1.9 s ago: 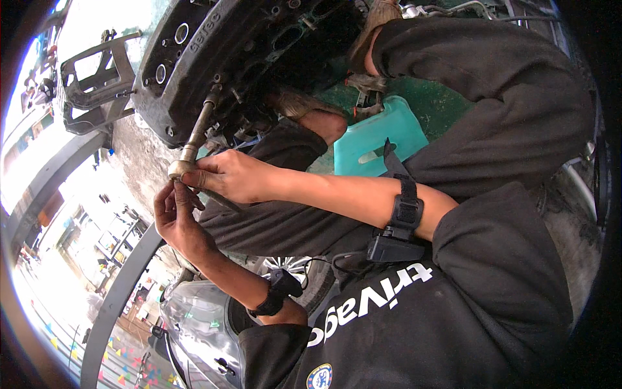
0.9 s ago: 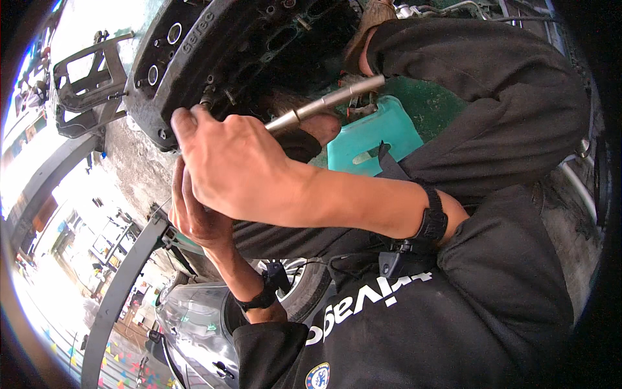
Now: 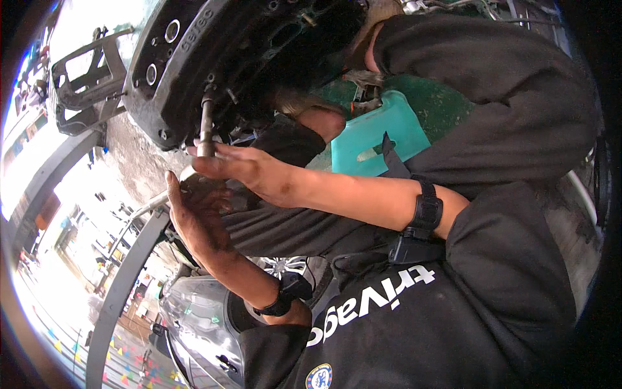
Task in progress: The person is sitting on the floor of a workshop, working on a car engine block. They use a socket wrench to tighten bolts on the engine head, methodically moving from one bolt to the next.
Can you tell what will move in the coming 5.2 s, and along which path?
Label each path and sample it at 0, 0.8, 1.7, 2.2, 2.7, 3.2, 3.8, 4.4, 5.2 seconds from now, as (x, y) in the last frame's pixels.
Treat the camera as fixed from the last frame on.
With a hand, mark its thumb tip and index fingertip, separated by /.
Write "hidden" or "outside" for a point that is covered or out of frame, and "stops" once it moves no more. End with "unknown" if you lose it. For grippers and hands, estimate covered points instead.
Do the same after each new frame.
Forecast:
metal ratchet socket wrench with extension: (202, 158) (197, 177) (196, 176) (236, 168) (248, 161) (234, 173) (239, 204) (247, 222) (282, 202)
left hand: (169, 178)/(195, 174) (211, 193)/(196, 187) (173, 175)/(145, 180) (249, 171)/(238, 172) (261, 157)/(248, 174) (238, 163)/(250, 167) (251, 198)/(253, 197) (249, 229)/(259, 223) (292, 216)/(302, 209)
right hand: (198, 166)/(191, 152) (214, 181)/(226, 163) (211, 127)/(218, 137) (225, 127)/(212, 135) (233, 76)/(226, 85) (219, 85)/(209, 95) (212, 107)/(209, 114) (187, 156)/(187, 158) (329, 16)/(331, 26)

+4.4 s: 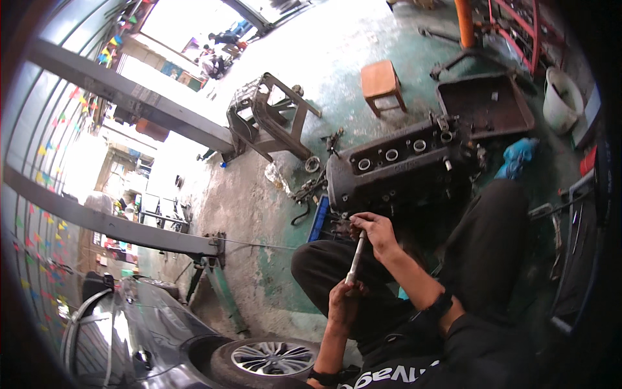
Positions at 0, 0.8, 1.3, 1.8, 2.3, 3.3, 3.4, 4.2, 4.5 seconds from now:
metal ratchet socket wrench with extension: (351, 278) (396, 268) (411, 234) (430, 207) (425, 213) (441, 212) (442, 211) (441, 202) (456, 206)
left hand: (348, 283)/(356, 284) (395, 279)/(400, 281) (410, 233)/(413, 237) (439, 204)/(439, 214) (443, 208)/(437, 222) (462, 209)/(441, 221) (462, 208)/(441, 220) (461, 192)/(447, 211) (470, 192)/(465, 179)
right hand: (354, 217)/(351, 219) (462, 193)/(461, 197) (426, 221)/(425, 231) (431, 222)/(425, 231) (429, 226)/(424, 239) (423, 237)/(417, 240) (423, 238)/(415, 240) (409, 254)/(408, 262) (412, 256)/(414, 256)

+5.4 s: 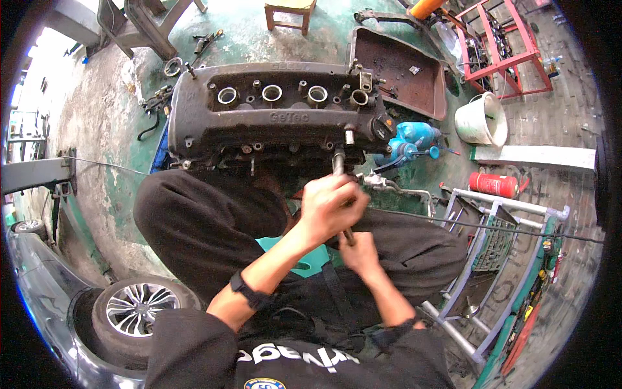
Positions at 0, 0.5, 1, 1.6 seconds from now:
metal ratchet socket wrench with extension: (342, 194) (347, 161) (347, 159) (387, 193)
left hand: (360, 192)/(352, 199) (386, 184)/(376, 189) (388, 181)/(375, 185) (395, 198)/(388, 181)
right hand: (333, 236)/(338, 238) (322, 233)/(323, 245) (317, 238)/(319, 243) (429, 149)/(437, 156)

